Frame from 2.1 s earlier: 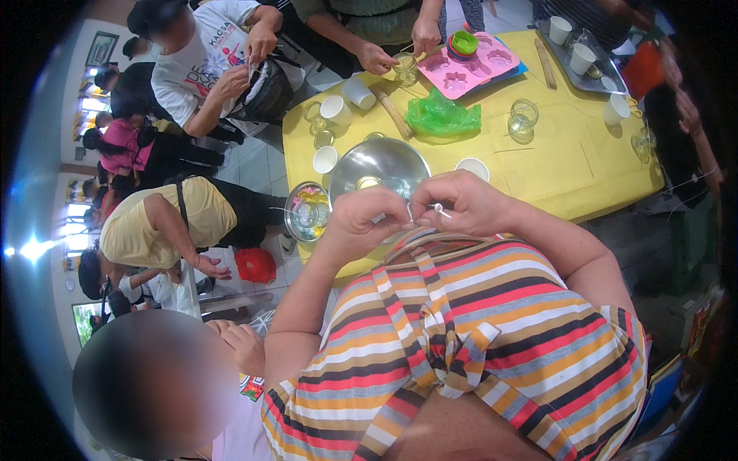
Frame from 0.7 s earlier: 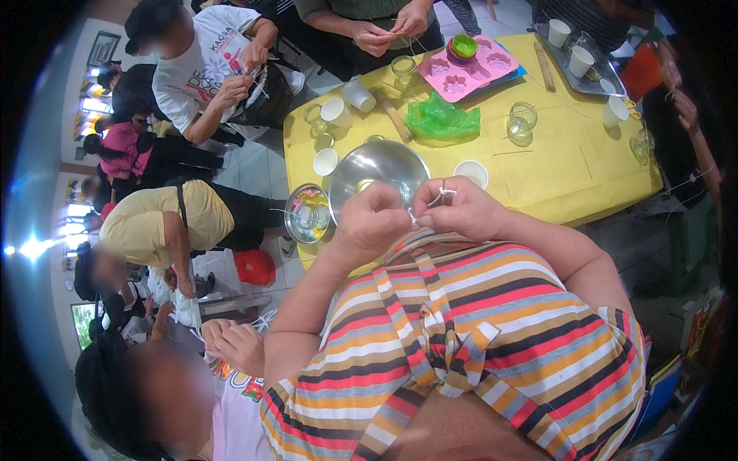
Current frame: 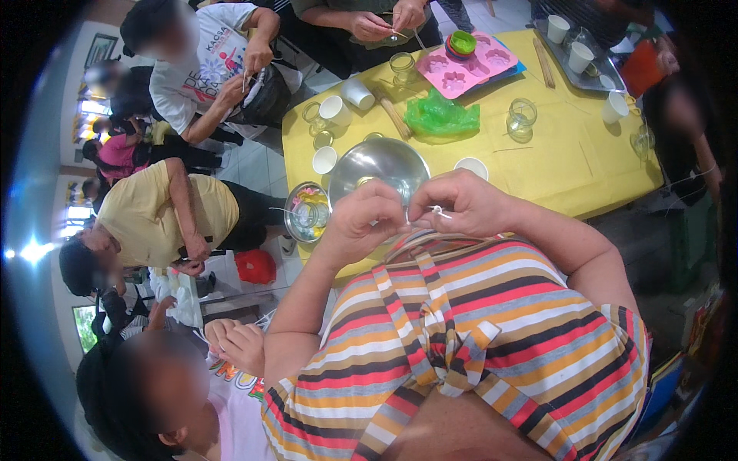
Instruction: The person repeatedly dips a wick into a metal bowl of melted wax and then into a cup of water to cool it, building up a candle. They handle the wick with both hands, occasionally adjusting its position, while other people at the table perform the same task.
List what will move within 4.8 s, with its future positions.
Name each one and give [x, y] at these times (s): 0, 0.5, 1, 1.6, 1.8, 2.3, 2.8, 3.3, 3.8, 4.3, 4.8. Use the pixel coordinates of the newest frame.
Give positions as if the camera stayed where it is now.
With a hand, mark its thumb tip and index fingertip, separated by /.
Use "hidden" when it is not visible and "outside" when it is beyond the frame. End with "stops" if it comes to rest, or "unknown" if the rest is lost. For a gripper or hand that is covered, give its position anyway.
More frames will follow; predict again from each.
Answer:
white wick tied to a small wooden stick: [435, 210] [433, 214] [437, 196] [437, 198] [430, 208] [421, 191] [420, 199] [414, 190] [413, 190] [420, 186] [434, 185]
left hand: [404, 228]/[399, 218] [408, 239]/[403, 230] [413, 232]/[405, 223] [406, 204]/[405, 203] [406, 203]/[407, 203] [404, 219]/[405, 220] [404, 223]/[398, 224] [401, 203]/[407, 206] [403, 200]/[417, 200] [409, 205]/[419, 205] [408, 204]/[419, 207]
right hand: [423, 224]/[416, 215] [425, 229]/[420, 224] [426, 216]/[421, 213] [421, 206]/[417, 198] [420, 210]/[413, 205] [418, 191]/[412, 193] [421, 186]/[424, 194] [410, 187]/[415, 196] [409, 183]/[420, 191] [418, 177]/[423, 184] [419, 210]/[414, 202]

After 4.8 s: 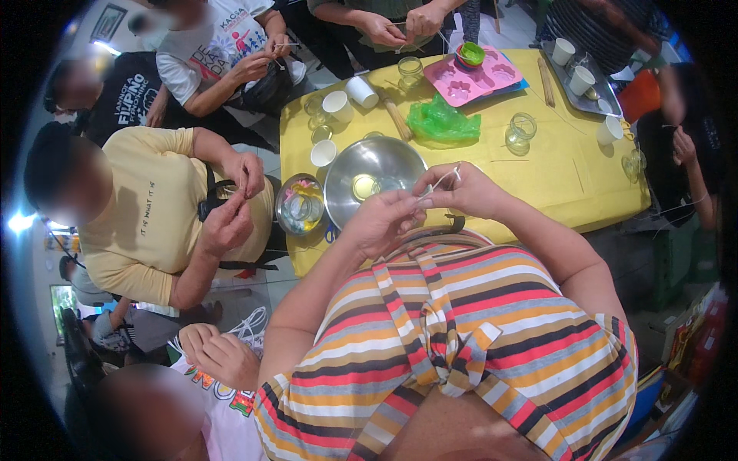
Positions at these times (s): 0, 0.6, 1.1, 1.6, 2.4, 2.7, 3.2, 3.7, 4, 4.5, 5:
left hand: [412, 198]/[422, 202] [414, 219]/[420, 195] [414, 211]/[415, 193] [412, 210]/[418, 195] [411, 201]/[413, 191] [407, 199]/[414, 190] [409, 202]/[415, 191] [408, 203]/[408, 199] [406, 197]/[408, 195] stops
right hand: [424, 204]/[419, 196] [421, 194]/[420, 188] [419, 192]/[420, 185] [424, 196]/[422, 187] [421, 192]/[420, 187] [420, 192]/[422, 188] [421, 189]/[423, 185] [419, 198]/[420, 196] [420, 189]/[419, 192] stops

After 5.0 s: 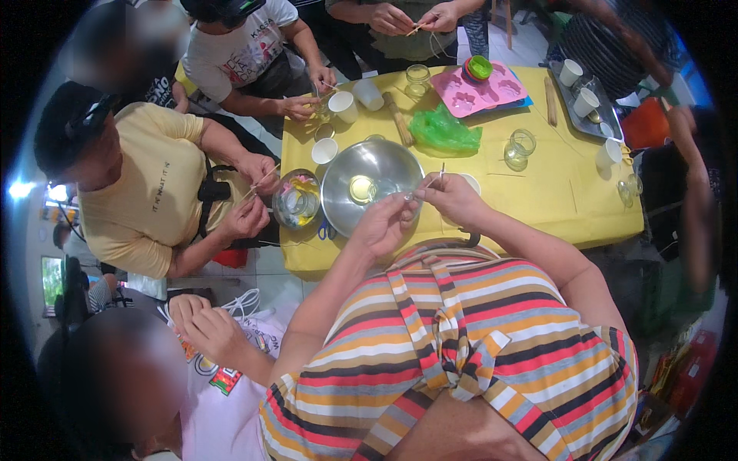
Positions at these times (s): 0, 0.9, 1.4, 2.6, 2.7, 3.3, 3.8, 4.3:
white wick tied to a small wooden stick: [430, 182] [415, 200] [409, 205] [409, 204] [408, 205] [409, 197] stops
left hand: [401, 194]/[405, 198] [388, 198]/[397, 198] [381, 203]/[391, 198] stops
right hand: [418, 194]/[416, 195] [404, 201]/[405, 196] [400, 207]/[398, 202] [394, 208]/[397, 206] stops

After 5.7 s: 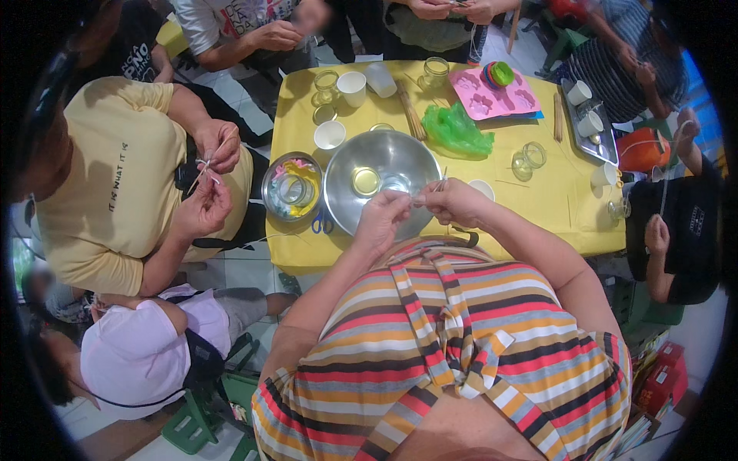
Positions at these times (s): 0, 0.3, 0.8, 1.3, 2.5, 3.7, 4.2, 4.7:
white wick tied to a small wooden stick: [434, 189] [431, 189] [425, 195] [418, 176] [431, 184] [433, 187] [433, 185] [439, 189]
left hand: [404, 199]/[403, 196] [406, 201]/[405, 197] [417, 211]/[414, 206] [391, 190]/[393, 190] [395, 189]/[397, 192] [395, 193]/[400, 192] [394, 188]/[397, 187] [394, 189]/[394, 184]
right hand: [418, 199]/[425, 205] [418, 202]/[423, 205] [422, 210]/[429, 208] [429, 174]/[423, 173] [407, 199]/[405, 188] [413, 199]/[406, 189] [413, 190]/[407, 182] [412, 188]/[409, 186]

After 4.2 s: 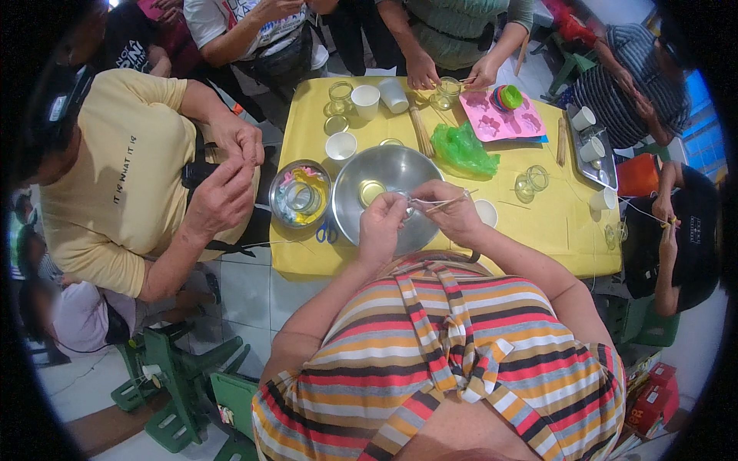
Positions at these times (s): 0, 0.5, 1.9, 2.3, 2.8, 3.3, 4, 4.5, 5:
white wick tied to a small wooden stick: [439, 202] [445, 205] [446, 194] [446, 192] [445, 194] [446, 198] [439, 208] [410, 226] [406, 203]
right hand: [420, 205]/[415, 197] [420, 203]/[417, 201] [423, 206]/[420, 208] [422, 202]/[419, 206] [419, 204]/[416, 206] [419, 205]/[416, 206] [421, 206]/[421, 197] [420, 224]/[414, 214] [427, 222]/[414, 200]

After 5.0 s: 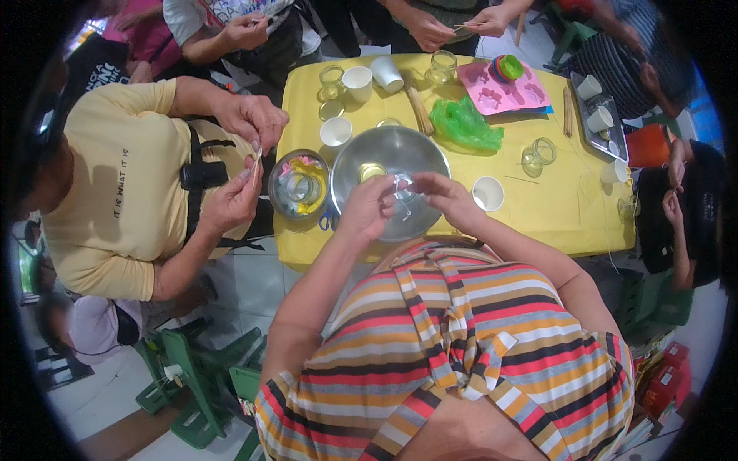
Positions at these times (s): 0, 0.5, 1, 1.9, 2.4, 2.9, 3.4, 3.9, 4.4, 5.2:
white wick tied to a small wooden stick: [402, 186] [396, 194] [413, 185] [414, 173] [403, 177] [403, 180] hidden hidden hidden [467, 222]
left hand: [390, 177]/[392, 180] [382, 178]/[384, 179] [388, 207]/[388, 208] [392, 180]/[400, 179] [366, 196]/[367, 193] [370, 209]/[373, 202] [382, 208]/[385, 199] [382, 205]/[386, 197] [383, 198]/[380, 193] [397, 184]/[395, 179]
right hand: [426, 205]/[411, 182] [411, 205]/[409, 209] [422, 183]/[424, 189] [429, 172]/[428, 170] [417, 168]/[416, 165] [418, 178]/[416, 176] [424, 183]/[425, 182] [428, 186]/[429, 186] [432, 180]/[433, 178] [462, 220]/[458, 216]

